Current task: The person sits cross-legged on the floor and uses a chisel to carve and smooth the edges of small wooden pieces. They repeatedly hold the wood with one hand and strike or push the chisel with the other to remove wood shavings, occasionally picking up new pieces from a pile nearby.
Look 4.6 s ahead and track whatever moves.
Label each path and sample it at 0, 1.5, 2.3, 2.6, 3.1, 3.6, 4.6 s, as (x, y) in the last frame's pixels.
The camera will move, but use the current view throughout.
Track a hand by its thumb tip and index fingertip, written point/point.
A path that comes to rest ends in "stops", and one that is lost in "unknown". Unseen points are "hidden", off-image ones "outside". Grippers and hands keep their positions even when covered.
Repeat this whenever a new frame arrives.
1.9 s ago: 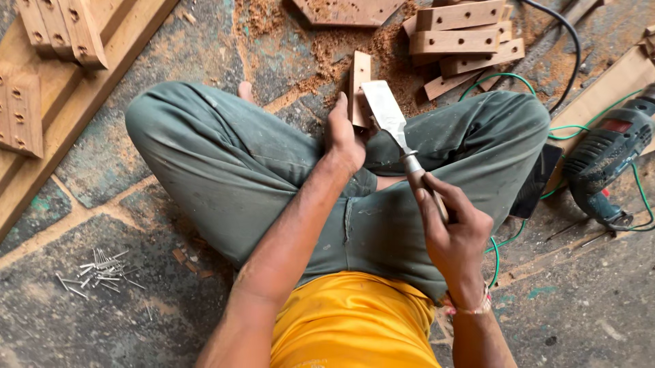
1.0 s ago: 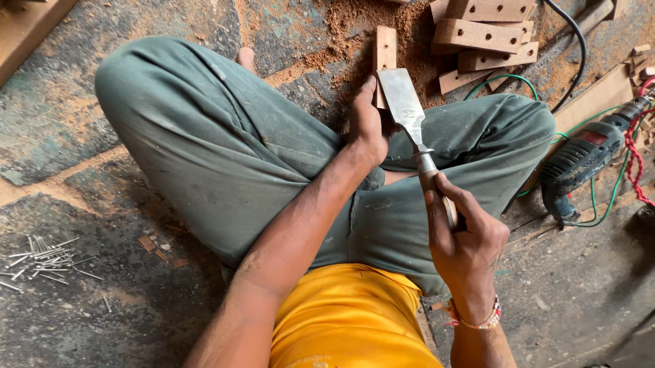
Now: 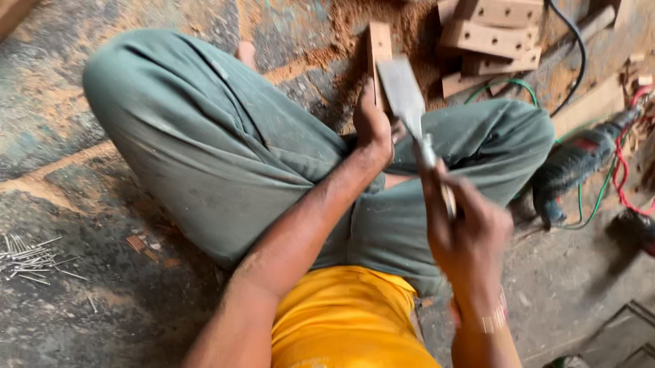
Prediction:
wide steel chisel with wooden handle: (423, 143) (426, 150) (435, 156) (428, 126) (431, 85) (441, 137) (424, 119)
small drilled wooden block: (381, 63) (379, 63) (383, 59) (387, 57) (390, 55) (376, 46) (377, 52)
left hand: (367, 79)/(394, 90) (365, 88)/(390, 89) (368, 73)/(392, 75) (369, 70)/(392, 79) (374, 59)/(400, 79) (371, 49)/(374, 67) (361, 50)/(361, 46)
right hand: (432, 177)/(438, 168) (438, 180)/(443, 171) (447, 189)/(452, 179) (437, 143)/(441, 143) (438, 115)/(446, 106) (457, 180)/(466, 164) (431, 152)/(437, 145)

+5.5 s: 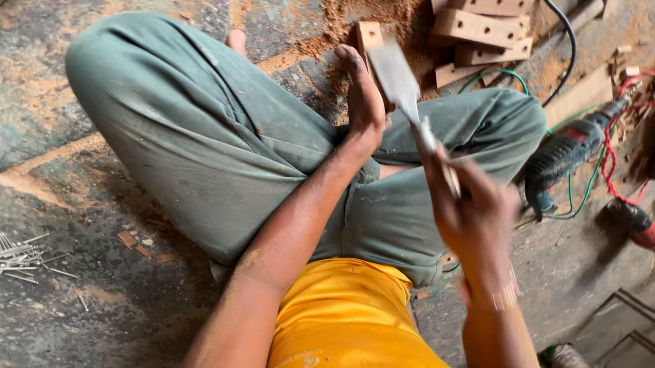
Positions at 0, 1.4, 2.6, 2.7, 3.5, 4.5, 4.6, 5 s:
wide steel chisel with wooden handle: (422, 127) (422, 149) (416, 113) (419, 88) (402, 118) (413, 145) (415, 140) (403, 131)
small drilled wooden block: (374, 61) (363, 63) (369, 65) (365, 61) (324, 11) (348, 76) (352, 70) (358, 68)
left hand: (351, 54)/(339, 43) (340, 61)/(329, 54) (343, 54)/(331, 46) (340, 50)/(346, 52) (308, 26)/(308, 21) (319, 60)/(361, 85) (325, 66)/(351, 73) (347, 68)/(352, 61)
right hand: (434, 160)/(438, 157) (433, 199)/(440, 191) (423, 138)/(428, 139) (425, 118)/(431, 115) (412, 152)/(414, 139) (427, 176)/(433, 162) (422, 175)/(428, 168) (411, 167)/(419, 162)

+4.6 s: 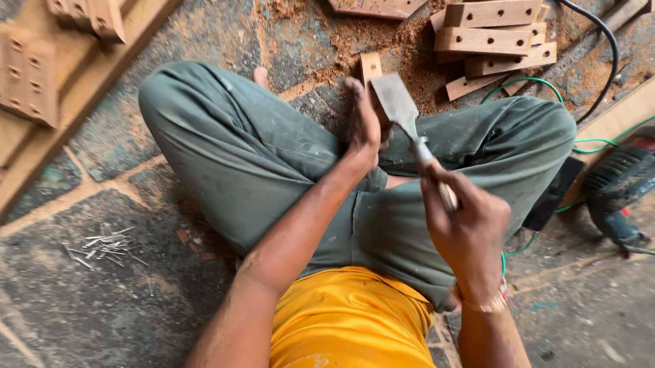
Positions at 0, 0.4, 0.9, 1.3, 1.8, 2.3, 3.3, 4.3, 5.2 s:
wide steel chisel with wooden handle: (419, 143) (411, 136) (404, 116) (406, 138) (412, 147) (422, 157) (415, 148) (510, 128) (524, 124)
small drilled wooden block: (375, 88) (379, 85) (385, 88) (380, 86) (386, 86) (385, 86) (382, 86) (495, 16) (523, 9)
small drilled wooden block: (106, 12) (106, 12) (106, 12) (106, 12) (106, 12) (106, 12) (106, 12) (106, 12) outside
left hand: (345, 86)/(377, 92) (367, 86)/(381, 81) (374, 87)/(382, 80) (363, 86)/(366, 79) (364, 89)/(367, 88) (361, 89)/(362, 85) (349, 76)/(364, 72) (479, 20)/(455, 2) outside
right hand: (428, 178)/(434, 171) (420, 171)/(428, 166) (415, 159)/(423, 150) (414, 164)/(420, 158) (419, 185)/(427, 178) (428, 191)/(435, 183) (422, 180)/(430, 173) (477, 185)/(500, 154) (477, 171)/(513, 155)

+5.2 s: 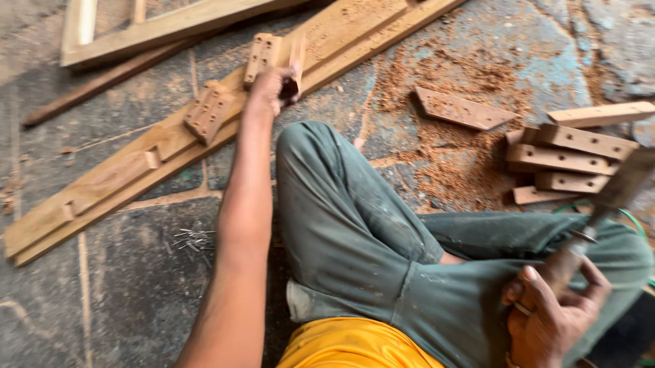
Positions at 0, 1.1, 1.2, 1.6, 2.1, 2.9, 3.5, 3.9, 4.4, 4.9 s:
wide steel chisel with wooden handle: (583, 236) (469, 236) (468, 231) (473, 241) (469, 224) (472, 226) (482, 201) (497, 224) (476, 243) (471, 266)
small drilled wooden block: (296, 65) (458, 180) (460, 181) (464, 181) (458, 177) (461, 182) (460, 182) (464, 147) (449, 172) (448, 174)
left hand: (298, 63)/(298, 69) (434, 173)/(472, 183) (439, 176)/(481, 192) (442, 179)/(485, 188) (443, 181)/(478, 193) (435, 179)/(451, 184) (442, 171)/(476, 194) (455, 167)/(453, 146) (435, 172)/(448, 173) (427, 174)/(460, 190)
right hand: (530, 270)/(572, 265) (466, 273)/(482, 250) (469, 265)/(481, 247) (475, 270)/(485, 256) (471, 237)/(480, 227) (476, 266)/(485, 256) (479, 218)/(491, 211) (507, 263)/(513, 249) (477, 281)/(490, 265) (475, 300)/(487, 287)

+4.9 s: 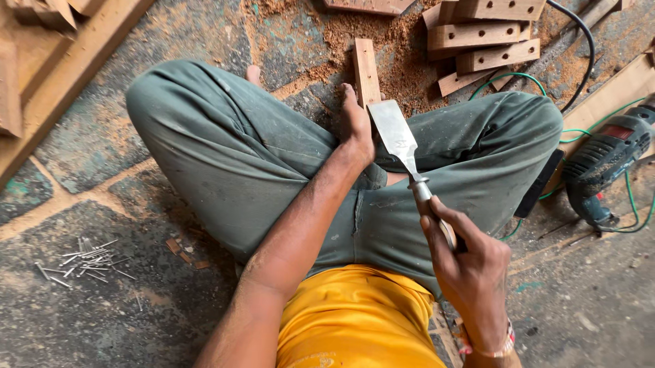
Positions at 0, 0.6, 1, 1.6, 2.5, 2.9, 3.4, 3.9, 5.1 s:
wide steel chisel with wooden handle: (418, 182) (410, 161) (400, 122) (398, 128) (448, 118) (438, 148) (440, 143) (426, 153) (409, 143)
small drilled wooden block: (367, 79) (374, 79) (374, 80) (375, 76) (389, 66) (382, 73) (369, 75) (360, 88) (384, 89)
left hand: (344, 83)/(380, 92) (361, 91)/(388, 90) (362, 91)/(389, 108) (362, 88)/(396, 99) (365, 83)/(394, 88) (389, 91)/(379, 61) (378, 90)/(346, 79) (347, 82)/(373, 90) (361, 92)/(374, 95)
right hand: (428, 214)/(436, 198) (416, 184)/(422, 171) (407, 159)/(414, 152) (403, 154)/(410, 145) (448, 155)/(463, 134) (412, 187)/(416, 174) (413, 178)/(417, 167) (416, 196)/(436, 159) (413, 158)/(416, 139)

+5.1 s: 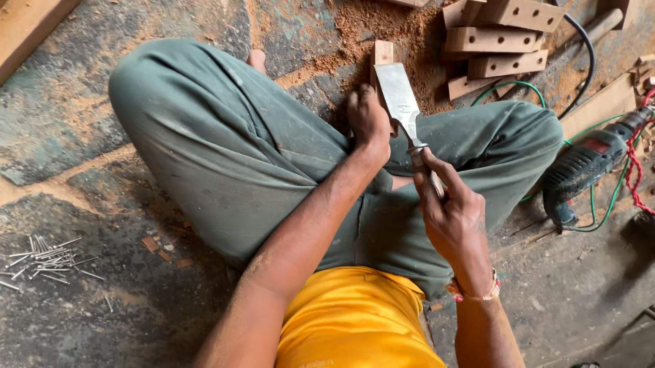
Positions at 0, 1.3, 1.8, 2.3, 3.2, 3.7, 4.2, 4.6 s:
wide steel chisel with wooden handle: (418, 147) (431, 158) (427, 171) (421, 135) (414, 151) (456, 143) (445, 138) (431, 146)
small drilled wooden block: (384, 80) (377, 77) (380, 73) (383, 75) (382, 75) (380, 21) (354, 54) (347, 72)
left hand: (361, 81)/(372, 85) (364, 66)/(391, 81) (353, 65)/(345, 60) (354, 66)/(349, 63) (355, 65)/(343, 58) (385, 56)/(378, 36) (370, 84)/(339, 52) (331, 64)/(364, 84)
right hand: (421, 164)/(425, 144) (432, 193)/(441, 165) (430, 191)/(434, 172) (424, 166)/(428, 151) (420, 162)/(422, 145) (453, 174)/(458, 153) (443, 169)/(447, 147) (433, 177)/(435, 154)

